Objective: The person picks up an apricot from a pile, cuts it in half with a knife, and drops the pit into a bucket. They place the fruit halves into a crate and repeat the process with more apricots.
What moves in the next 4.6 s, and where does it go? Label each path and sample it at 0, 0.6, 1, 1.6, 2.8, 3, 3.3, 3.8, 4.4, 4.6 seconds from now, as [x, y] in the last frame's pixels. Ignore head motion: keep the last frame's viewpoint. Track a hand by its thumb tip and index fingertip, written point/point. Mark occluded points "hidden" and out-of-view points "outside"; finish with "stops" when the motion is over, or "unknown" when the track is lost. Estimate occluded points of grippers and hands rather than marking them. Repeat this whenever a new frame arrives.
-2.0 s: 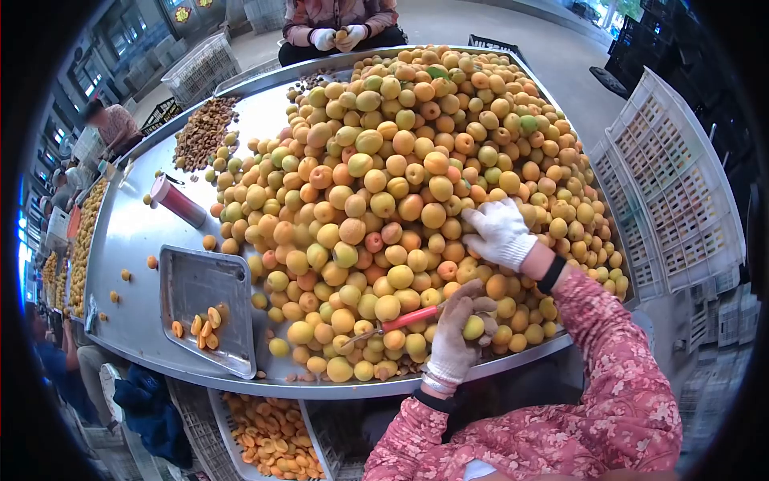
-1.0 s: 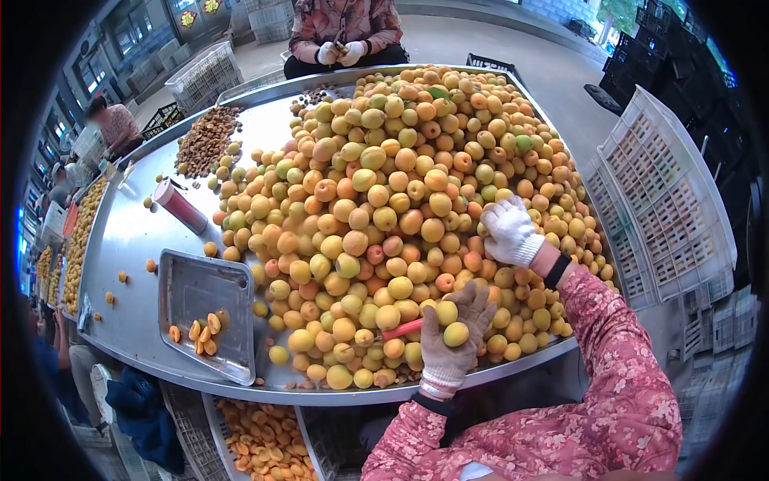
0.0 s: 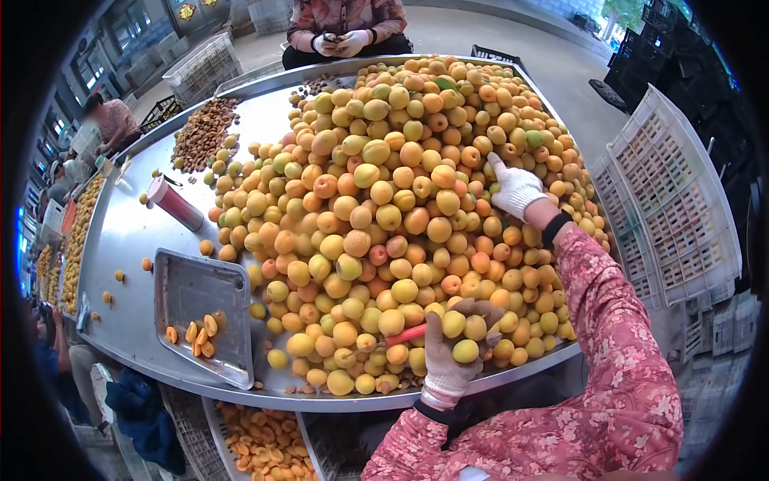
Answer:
handful of yellow-green apricots: [464, 333] [470, 336] [473, 336] [478, 338] [482, 332] [480, 348] [481, 325] stops
yellow-green apricot: [491, 172] [503, 182] [498, 294] [491, 297] [502, 288] [504, 286] [507, 283] [493, 277] [506, 282] [505, 283]
large yellow apricot: hidden hidden hidden hidden [496, 217] [466, 306] [464, 309] stops
left hand: [427, 315]/[470, 303] [431, 314]/[473, 293] [436, 314]/[469, 284] [433, 321]/[471, 290] [446, 317]/[475, 288] [442, 322]/[480, 304] [438, 316]/[476, 289] [437, 314]/[480, 292] stops
right hand: [496, 197]/[494, 158] [497, 203]/[494, 167] [498, 318]/[477, 269] [484, 196]/[488, 181] [499, 230]/[493, 209] [477, 322]/[466, 289] [508, 222]/[500, 195] [527, 150]/[528, 128] [525, 155]/[522, 131] [524, 153]/[520, 131]

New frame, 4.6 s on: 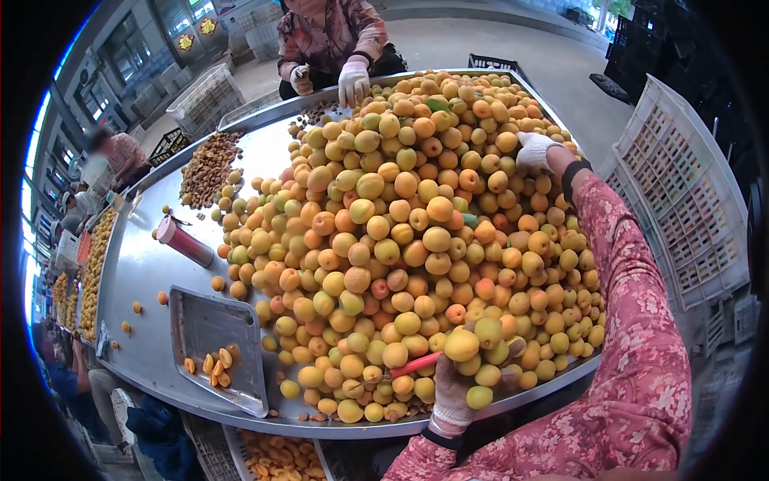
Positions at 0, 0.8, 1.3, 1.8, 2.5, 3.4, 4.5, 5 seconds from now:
handful of yellow-green apricots: [482, 358] [476, 387] outside outside hidden hidden hidden hidden
yellow-green apricot: [488, 332] [482, 358] outside outside hidden hidden hidden hidden
large yellow apricot: [461, 345] [454, 375] outside outside hidden hidden hidden hidden
pair of greenish apricots: hidden [545, 162] [469, 476] hidden hidden hidden hidden hidden
left hand: [438, 350]/[479, 326] [436, 384]/[470, 352] outside outside outside [482, 387]/[477, 369] [492, 376]/[482, 357] [491, 373]/[480, 354]
right hand: [524, 169]/[519, 144] [568, 150]/[537, 150] [494, 472]/[460, 460] outside [552, 412]/[544, 396] [424, 260]/[422, 209] [459, 235]/[444, 202] [452, 231]/[435, 201]

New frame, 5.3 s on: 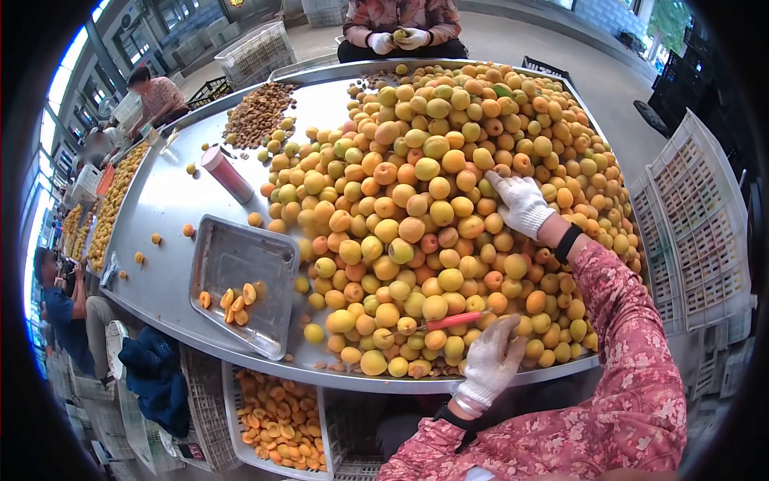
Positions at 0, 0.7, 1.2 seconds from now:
left hand: [522, 338]/[515, 317] [511, 334]/[504, 316] [501, 332]/[499, 313]
right hand: [500, 206]/[489, 173] [530, 203]/[524, 191] [518, 207]/[516, 193]

